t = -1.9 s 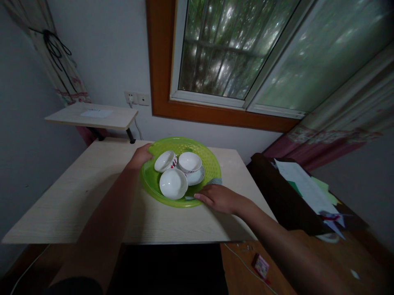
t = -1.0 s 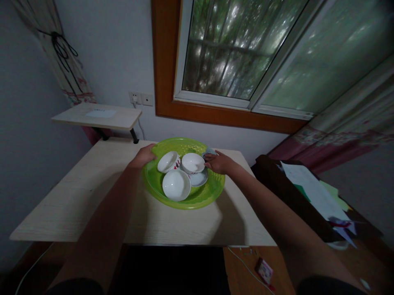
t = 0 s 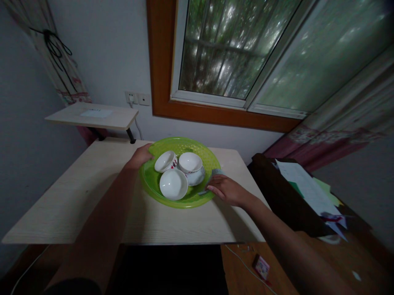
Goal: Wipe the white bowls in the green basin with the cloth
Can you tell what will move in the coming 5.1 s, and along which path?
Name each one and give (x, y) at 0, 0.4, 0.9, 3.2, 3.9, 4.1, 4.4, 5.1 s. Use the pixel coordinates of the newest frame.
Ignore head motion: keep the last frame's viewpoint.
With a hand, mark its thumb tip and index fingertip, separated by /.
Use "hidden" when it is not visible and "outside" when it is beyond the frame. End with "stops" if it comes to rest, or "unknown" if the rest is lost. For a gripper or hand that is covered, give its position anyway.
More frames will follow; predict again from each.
small grey cloth: (214, 177) (210, 164) (209, 161) (213, 181) (205, 155) (198, 153) (190, 151) (200, 158)
right hand: (206, 188)/(207, 193) (209, 170)/(208, 176) (209, 165)/(207, 172) (209, 189)/(212, 195) (207, 164)/(204, 167) (205, 161)/(199, 164) (195, 160)/(189, 162) (203, 166)/(201, 169)

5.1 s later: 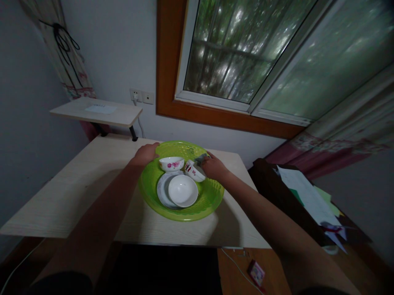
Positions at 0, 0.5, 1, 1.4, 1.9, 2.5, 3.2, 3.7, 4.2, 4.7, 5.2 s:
small grey cloth: (201, 159) (190, 152) (199, 155) (214, 178) (211, 165) (209, 164) (215, 177) (207, 160) (215, 168) (214, 168) (208, 156)
right hand: (204, 168)/(201, 170) (192, 161)/(190, 161) (202, 163)/(198, 162) (210, 187)/(215, 192) (216, 176)/(210, 177) (208, 174)/(206, 173) (218, 185)/(211, 189) (208, 163)/(202, 165) (217, 172)/(219, 162) (214, 166)/(214, 171) (206, 157)/(209, 156)

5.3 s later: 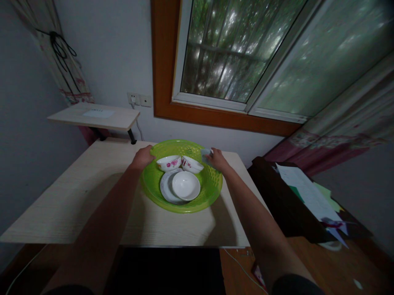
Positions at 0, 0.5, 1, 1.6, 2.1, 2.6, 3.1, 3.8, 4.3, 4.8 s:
small grey cloth: (207, 156) (211, 163) (213, 166) (211, 159) (215, 174) (206, 155) (216, 175) (208, 157) (214, 168) (213, 166)
right hand: (206, 155)/(209, 150) (215, 165)/(212, 164) (216, 168)/(212, 166) (213, 163)/(211, 162) (217, 173)/(214, 173) (206, 157)/(205, 154) (216, 174)/(214, 174) (211, 160)/(208, 159) (216, 170)/(214, 171) (215, 168)/(213, 170)

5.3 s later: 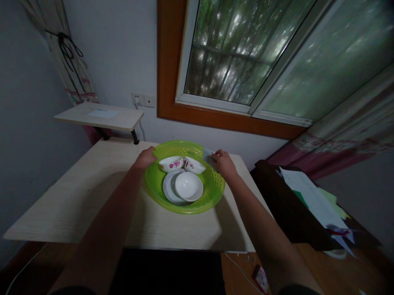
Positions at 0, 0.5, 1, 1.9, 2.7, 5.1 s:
small grey cloth: (209, 157) (216, 170) (217, 173) (212, 164) (205, 160) (204, 153)
left hand: (156, 159)/(156, 154) (156, 155)/(155, 153) (149, 170)/(142, 163) (154, 166)/(152, 158) (154, 159)/(152, 151) (155, 159)/(154, 151)
right hand: (213, 160)/(209, 158) (219, 172)/(216, 169) (219, 174)/(217, 171) (215, 165)/(211, 163) (206, 169)/(207, 172) (207, 165)/(201, 164)

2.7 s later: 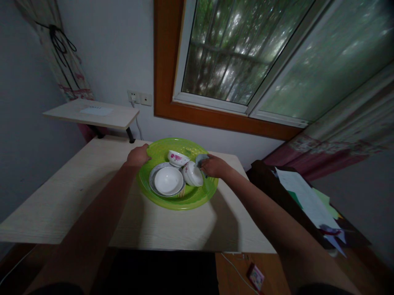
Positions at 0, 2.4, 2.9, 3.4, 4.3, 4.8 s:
small grey cloth: (201, 160) (200, 153) (206, 166) (203, 162) (206, 162) (208, 171)
right hand: (202, 169)/(203, 172) (203, 165)/(197, 164) (205, 174)/(207, 178) (206, 172)/(201, 174) (203, 173)/(204, 175) (202, 178)/(206, 182)

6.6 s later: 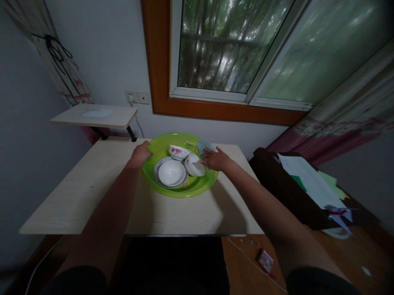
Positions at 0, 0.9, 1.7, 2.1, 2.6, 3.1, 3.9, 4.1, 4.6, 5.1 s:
small grey cloth: (205, 147) (205, 150) (207, 153) (206, 152) (208, 154) (221, 164) (214, 159) (215, 160) (220, 161) (226, 159)
right hand: (200, 162)/(200, 161) (203, 159)/(201, 162) (213, 160)/(208, 157) (204, 152)/(204, 140) (205, 153)/(206, 145) (223, 156)/(223, 157) (224, 151)/(213, 156) (217, 157)/(214, 159) (218, 155)/(222, 155) (223, 151)/(226, 148)

